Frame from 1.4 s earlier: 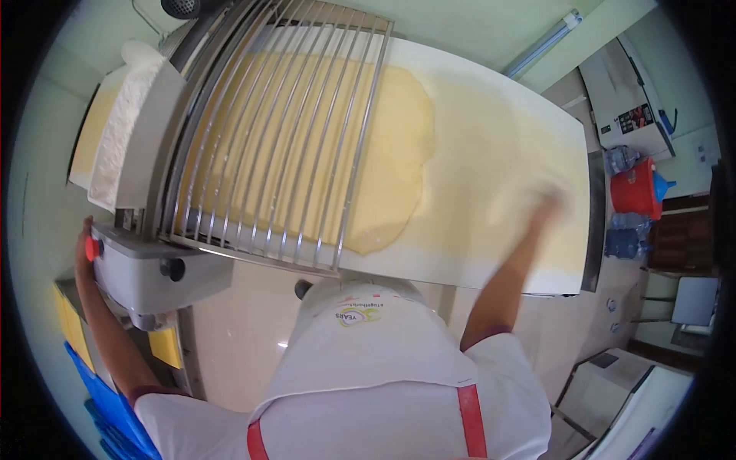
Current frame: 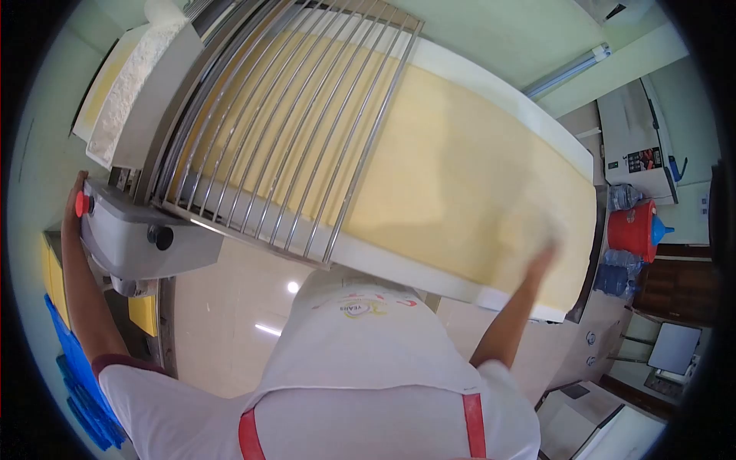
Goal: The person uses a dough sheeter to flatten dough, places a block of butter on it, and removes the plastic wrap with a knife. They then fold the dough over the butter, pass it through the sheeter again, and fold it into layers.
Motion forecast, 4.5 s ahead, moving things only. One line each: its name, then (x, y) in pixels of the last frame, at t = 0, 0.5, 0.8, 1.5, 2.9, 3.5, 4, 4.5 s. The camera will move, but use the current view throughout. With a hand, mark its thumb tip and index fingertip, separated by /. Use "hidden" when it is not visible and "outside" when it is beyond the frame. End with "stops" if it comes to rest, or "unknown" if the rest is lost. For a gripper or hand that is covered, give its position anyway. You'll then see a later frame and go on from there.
yellow dough sheet: (403, 167) (444, 176) (480, 186) (487, 198) (160, 100) (160, 100) (147, 90) (144, 93)
left hand: (82, 173)/(90, 179) (82, 173)/(87, 172) (83, 173)/(90, 168) (143, 287)/(146, 278) (93, 246)/(91, 227) (115, 115)/(112, 98) (94, 97)/(96, 98) (109, 53)/(113, 47)
right hand: (546, 259)/(555, 260) (434, 135)/(458, 123) (455, 237)/(484, 222) (422, 225)/(458, 224) (88, 244)/(93, 213) (57, 239)/(51, 242) (90, 113)/(94, 101) (78, 107)/(79, 98)

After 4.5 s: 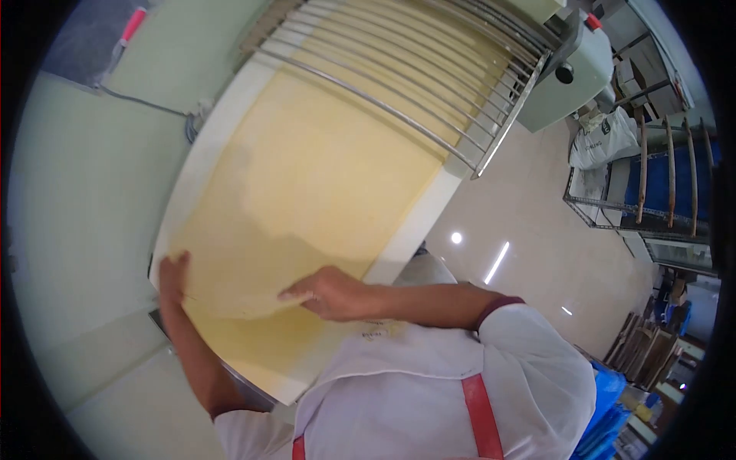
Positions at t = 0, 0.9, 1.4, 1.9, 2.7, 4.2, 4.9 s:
yellow dough sheet: (316, 184) (346, 162) (311, 195) (293, 239) (301, 265) (282, 276) (291, 253)
left hand: (187, 254)/(179, 252) (383, 67)/(346, 42) (321, 156)/(287, 133) (205, 279)/(185, 270) (199, 186)/(195, 186) (178, 248)/(178, 252) (187, 219)/(186, 223)
right hand: (306, 303)/(283, 296) (536, 60)/(540, 42) (585, 25)/(587, 12) (557, 73)/(567, 50) (323, 321)/(324, 309) (289, 372)/(291, 359) (328, 333)/(329, 320)

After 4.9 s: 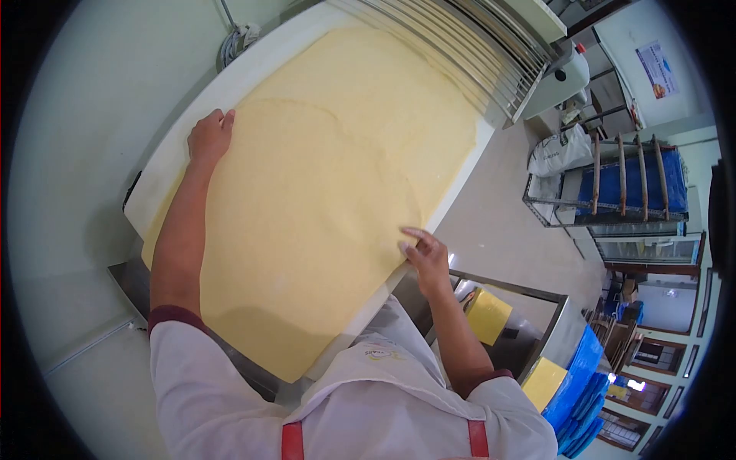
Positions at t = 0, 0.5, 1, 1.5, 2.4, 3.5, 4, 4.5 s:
yellow dough sheet: (322, 190) (338, 163) (366, 124) (334, 147) (327, 168) (322, 175) (316, 176) (320, 167)
left hand: (230, 112)/(220, 122) (234, 114)/(223, 105) (381, 38)/(376, 26) (310, 59)/(307, 63) (311, 62)/(297, 55) (304, 84)/(285, 79) (386, 109)/(355, 89) (397, 107)/(358, 90)
right hand: (404, 248)/(403, 235) (469, 118)/(476, 101) (465, 102)/(461, 96) (448, 143)/(432, 131) (440, 156)/(423, 146) (419, 134)/(406, 120) (383, 92)/(370, 66) (319, 63)/(314, 40)

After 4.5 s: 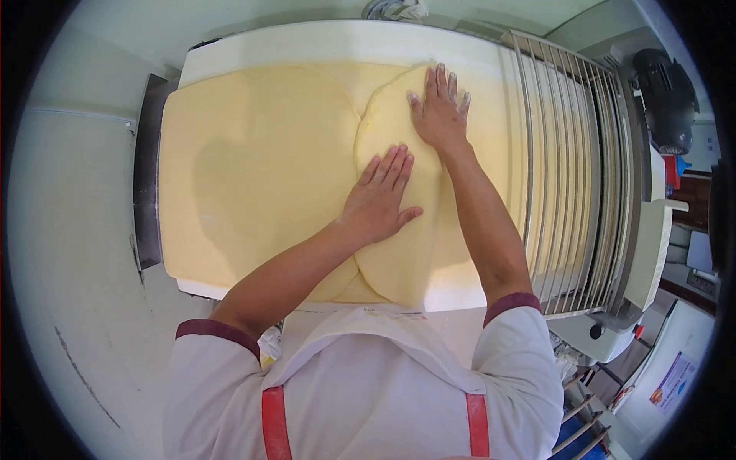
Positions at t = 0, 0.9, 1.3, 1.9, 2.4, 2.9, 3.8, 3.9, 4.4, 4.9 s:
yellow dough sheet: (308, 182) (301, 195) (299, 192) (305, 194) (305, 210) (313, 221) (331, 225) (328, 219) (286, 221) (282, 210)
green-handled knife: hidden hidden hidden hidden hidden hidden hidden hidden (500, 343) (437, 206)
left hand: (420, 207)/(407, 157) (387, 119)/(363, 111) (384, 129)/(369, 110) (410, 190)/(415, 152) (414, 220)/(417, 178) (438, 241)/(434, 200) (378, 243)/(345, 216) (370, 228)/(339, 207) (359, 231)/(360, 227) (335, 223)/(356, 209)
right hand: (413, 96)/(436, 71) (413, 203)/(433, 168) (409, 202)/(427, 166) (406, 284)/(405, 250) (421, 307)/(416, 294) (425, 313)/(424, 301) (513, 259)/(518, 256) (509, 263)/(515, 261) (493, 329)/(497, 329) (395, 225)/(409, 236)

